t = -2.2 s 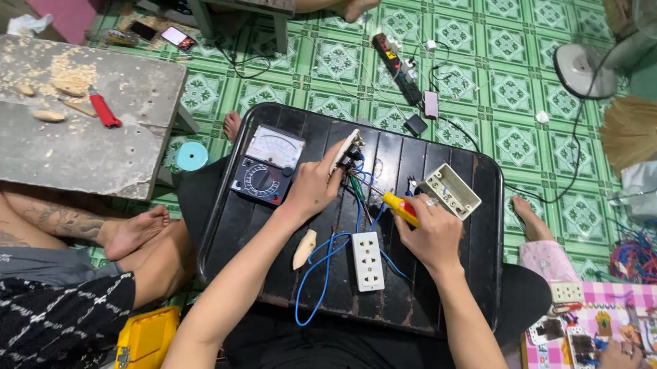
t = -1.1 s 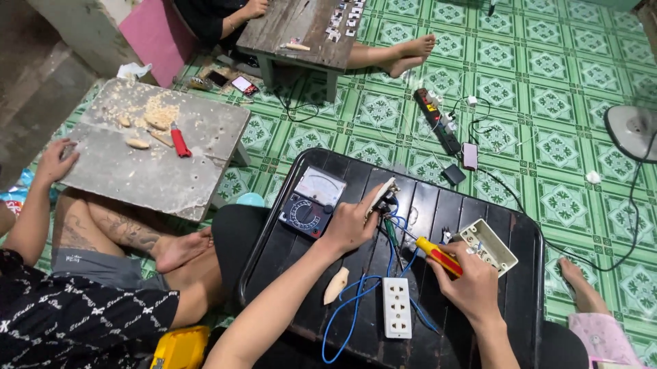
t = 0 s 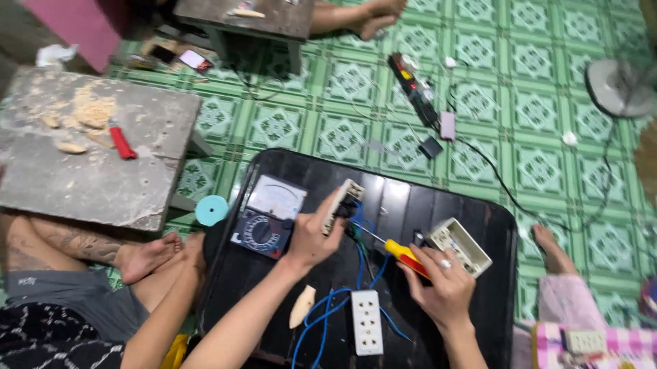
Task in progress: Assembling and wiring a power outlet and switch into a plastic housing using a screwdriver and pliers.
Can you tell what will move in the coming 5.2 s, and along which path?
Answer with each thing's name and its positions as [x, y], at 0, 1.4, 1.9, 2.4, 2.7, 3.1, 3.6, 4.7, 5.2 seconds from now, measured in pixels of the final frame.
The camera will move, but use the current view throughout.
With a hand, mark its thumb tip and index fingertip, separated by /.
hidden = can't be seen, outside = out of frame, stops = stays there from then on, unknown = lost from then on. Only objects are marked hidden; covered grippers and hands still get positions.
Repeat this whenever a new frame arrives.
cream switch and outlet faceplate: [344, 205] [356, 234] [354, 236] [350, 238] [349, 241] [350, 242] [338, 228] stops
yellow and red screwdriver: [402, 255] [413, 285] [396, 266] [553, 280] [534, 274] [524, 274] [522, 280] [565, 295] [499, 282]
left hand: [336, 220]/[339, 187] [351, 239]/[357, 218] [348, 241]/[353, 214] [342, 244]/[347, 216] [344, 247]/[351, 215] [344, 246]/[350, 216] [334, 231]/[329, 203] [334, 262]/[308, 208] [396, 300]/[404, 280]
right hand: [405, 261]/[413, 245] [423, 294]/[453, 289] [393, 263]/[429, 243] [587, 287]/[644, 302] [526, 266]/[594, 289] [509, 266]/[575, 282] [508, 271]/[570, 291] [593, 291]/outside [529, 283]/[577, 284]

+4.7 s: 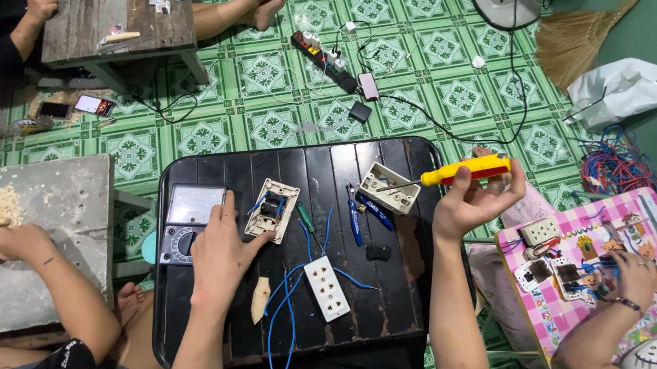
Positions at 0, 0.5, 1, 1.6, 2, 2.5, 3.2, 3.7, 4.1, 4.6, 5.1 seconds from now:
yellow and red screwdriver: [454, 174] [402, 186] [386, 188] [378, 196] [367, 209] [360, 187] [333, 194] [272, 196] [257, 204] [222, 191] [206, 199]
left hand: [271, 234]/[228, 194] [327, 238]/[326, 219] [308, 221]/[307, 214] [297, 210]/[297, 207] [286, 211]/[284, 207] [282, 213]/[268, 200] [230, 221]/[239, 185] [257, 223]/[245, 175] [253, 223]/[243, 176] [258, 224]/[245, 179] [259, 211]/[246, 179]
right hand: [471, 161]/[524, 159] [421, 175]/[457, 160] [406, 179]/[441, 162] [395, 205]/[438, 180] [379, 223]/[435, 200] [381, 184]/[411, 170] [342, 188]/[383, 171] [266, 204]/[294, 183] [260, 213]/[266, 199] [228, 188]/[219, 178] [210, 196]/[193, 194]

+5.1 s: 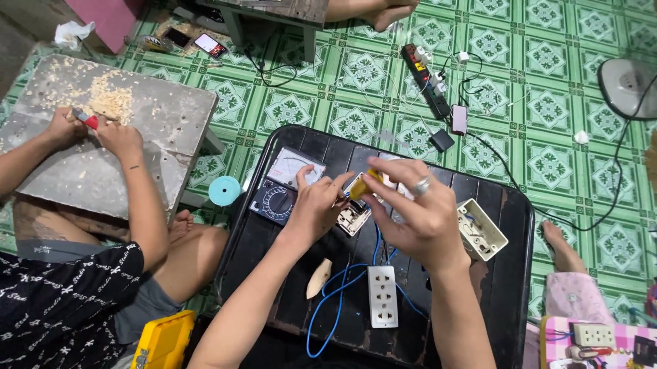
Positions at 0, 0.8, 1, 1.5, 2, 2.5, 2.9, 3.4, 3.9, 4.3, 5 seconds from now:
cream switch and outlet faceplate: [354, 210] [356, 215] [354, 216] [351, 221] [356, 215] [351, 218] [356, 212] [357, 215] [357, 209] [365, 199] [355, 204]
yellow and red screwdriver: [362, 186] [365, 183] [356, 193] [354, 189] [367, 189] [357, 196] [365, 194] [365, 193] [377, 178] [444, 195] [484, 235]
left hand: [345, 205]/[351, 172] [344, 205]/[349, 173] [343, 202]/[348, 173] [343, 207]/[347, 176] [343, 207]/[350, 171] [343, 209]/[350, 173] [343, 208]/[351, 173] [344, 207]/[351, 174] [365, 208]/[353, 166] [359, 210]/[355, 163] [344, 218]/[333, 157]
right hand: [364, 183]/[358, 177] [362, 183]/[361, 181] [363, 183]/[355, 186] [351, 186]/[351, 186] [357, 188]/[369, 176] [365, 193]/[356, 189] [370, 190]/[368, 186] [377, 188]/[362, 177] [370, 185]/[362, 173] [442, 188]/[463, 180] [517, 231]/[541, 227]

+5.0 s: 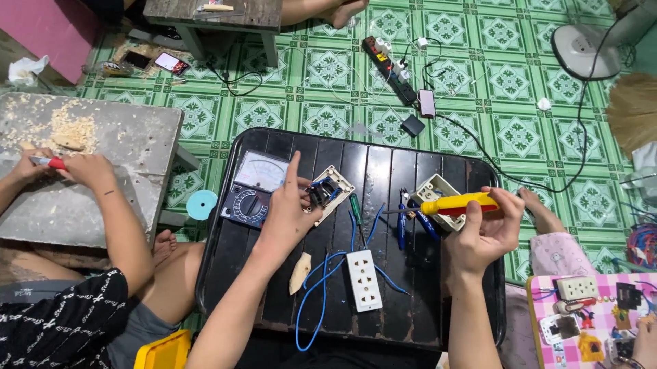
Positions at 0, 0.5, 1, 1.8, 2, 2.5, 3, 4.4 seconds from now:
yellow and red screwdriver: [447, 205] [446, 206] [493, 203] [562, 222] [561, 224] [509, 217] [447, 214] [423, 232]
small black plastic terminal cover: [312, 198] [307, 204] [370, 232] [390, 221] [394, 218] [405, 212] [372, 215] [373, 221]
left hand: [315, 210]/[295, 151] [305, 220]/[287, 159] [364, 250]/[373, 219] [436, 211]/[478, 195] [434, 210]/[473, 195] [398, 225]/[414, 202] [288, 173]/[305, 181] [279, 186]/[300, 165]
right hand: [476, 196]/[497, 189] [469, 195]/[490, 188] [524, 206]/[549, 202] [578, 222]/[602, 221] [579, 223]/[604, 222] [537, 194]/[558, 191] [455, 185]/[489, 170] [383, 218]/[371, 215]

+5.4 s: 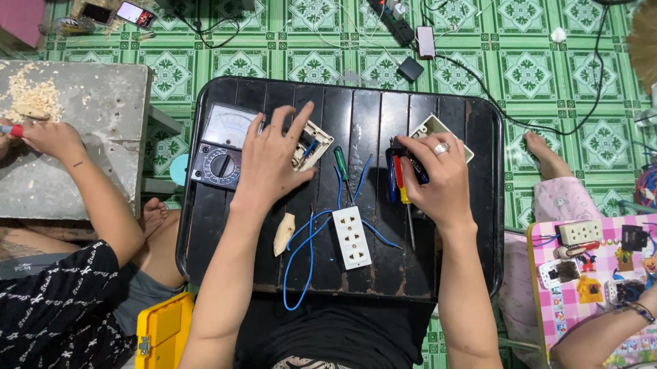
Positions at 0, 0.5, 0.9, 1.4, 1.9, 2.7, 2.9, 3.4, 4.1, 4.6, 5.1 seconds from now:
cream switch and outlet faceplate: [309, 145] [278, 117] [298, 124] [303, 139] stops
blue-handled cutting pliers: [393, 181] [393, 181] [393, 181] [393, 181] [393, 181] [393, 181] [393, 181] [430, 174] [442, 141] [455, 141] [457, 145]
small black plastic terminal cover: [395, 151] [393, 153] [383, 178] [374, 204] stops
left hand: [306, 170]/[309, 103] [296, 132]/[245, 73] [308, 144]/[280, 87] [303, 168]/[289, 147] [293, 180]/[285, 184] [295, 179]/[289, 176] [291, 173]/[283, 178] [309, 182]/[308, 184] [345, 176]/[353, 170] [351, 176]/[354, 169] [352, 183]/[355, 175]
right hand: [404, 155]/[398, 137] [401, 158]/[395, 141] [371, 196]/[367, 182] [421, 170]/[416, 165] [453, 180]/[450, 176] [426, 194]/[430, 176] [424, 194]/[435, 188] [427, 180]/[423, 165] [468, 154]/[463, 145] [485, 142]/[451, 130] [473, 149]/[443, 129]

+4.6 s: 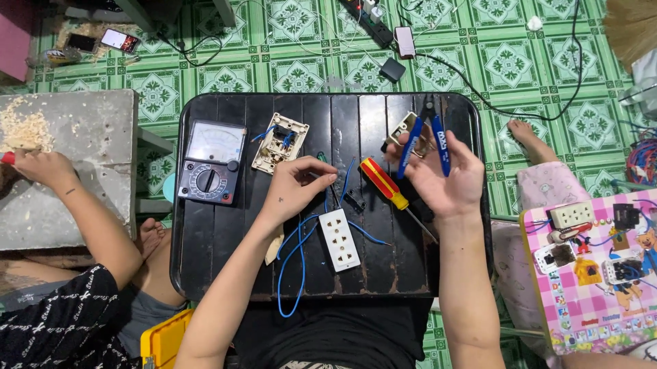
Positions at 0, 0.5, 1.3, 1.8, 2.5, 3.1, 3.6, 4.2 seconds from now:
blue-handled cutting pliers: [426, 134] [428, 138] [473, 141] [450, 136] [405, 147] [388, 159] [357, 176] [348, 178]
left hand: [331, 179]/[334, 171] [333, 184]/[334, 176] [339, 202]/[345, 196] [336, 187]/[343, 183] [342, 160]/[338, 161] [323, 172]/[321, 166] [325, 184]/[322, 171] [338, 187]/[334, 173]
right hand: [454, 133]/[421, 125] [443, 141]/[414, 124] [486, 140]/[459, 124] [454, 138]/[439, 124] [395, 148]/[404, 127] [367, 182]/[390, 143] [351, 193]/[361, 148] [340, 183]/[339, 167]

